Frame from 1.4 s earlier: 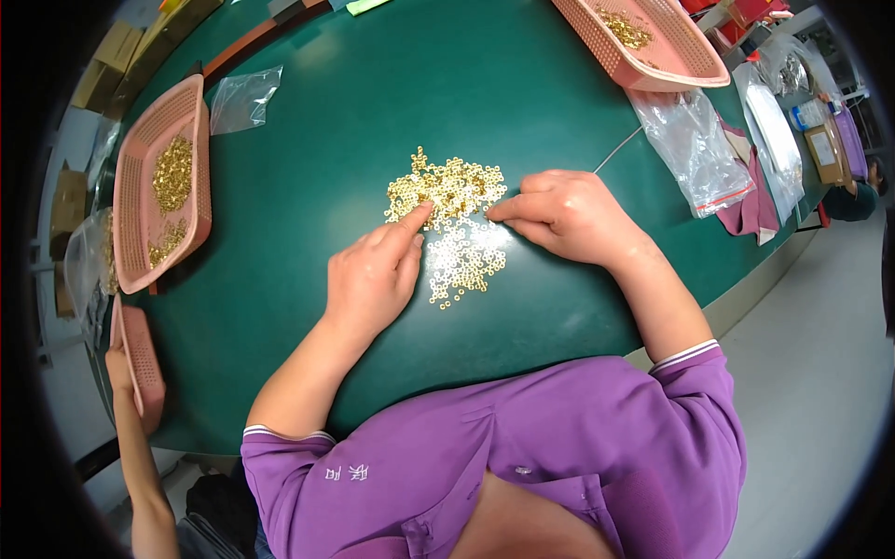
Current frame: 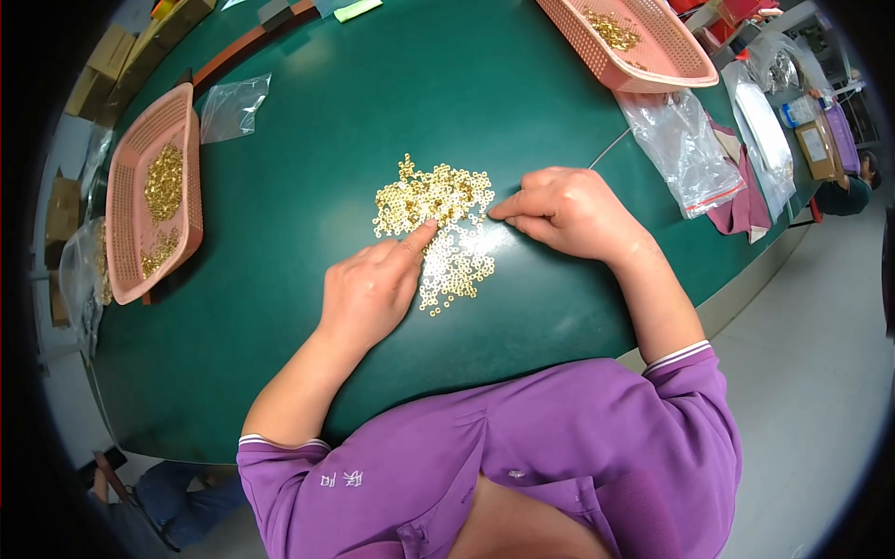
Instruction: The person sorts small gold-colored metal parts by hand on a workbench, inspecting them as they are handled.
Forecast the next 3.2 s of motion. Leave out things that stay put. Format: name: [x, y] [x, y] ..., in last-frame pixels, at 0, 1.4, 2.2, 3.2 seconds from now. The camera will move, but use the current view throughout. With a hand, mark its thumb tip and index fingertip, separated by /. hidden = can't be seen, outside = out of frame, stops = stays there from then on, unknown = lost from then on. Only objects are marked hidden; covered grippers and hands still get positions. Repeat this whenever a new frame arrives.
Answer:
pile of small gold metal rings: [438, 221] [437, 218] [436, 219] [420, 213]
left hand: [413, 262]/[436, 230] [413, 258]/[432, 229] [414, 255]/[431, 225] [458, 136]/[487, 126]
right hand: [514, 223]/[496, 212] [513, 237]/[498, 220] [525, 238]/[505, 220] [481, 178]/[454, 148]

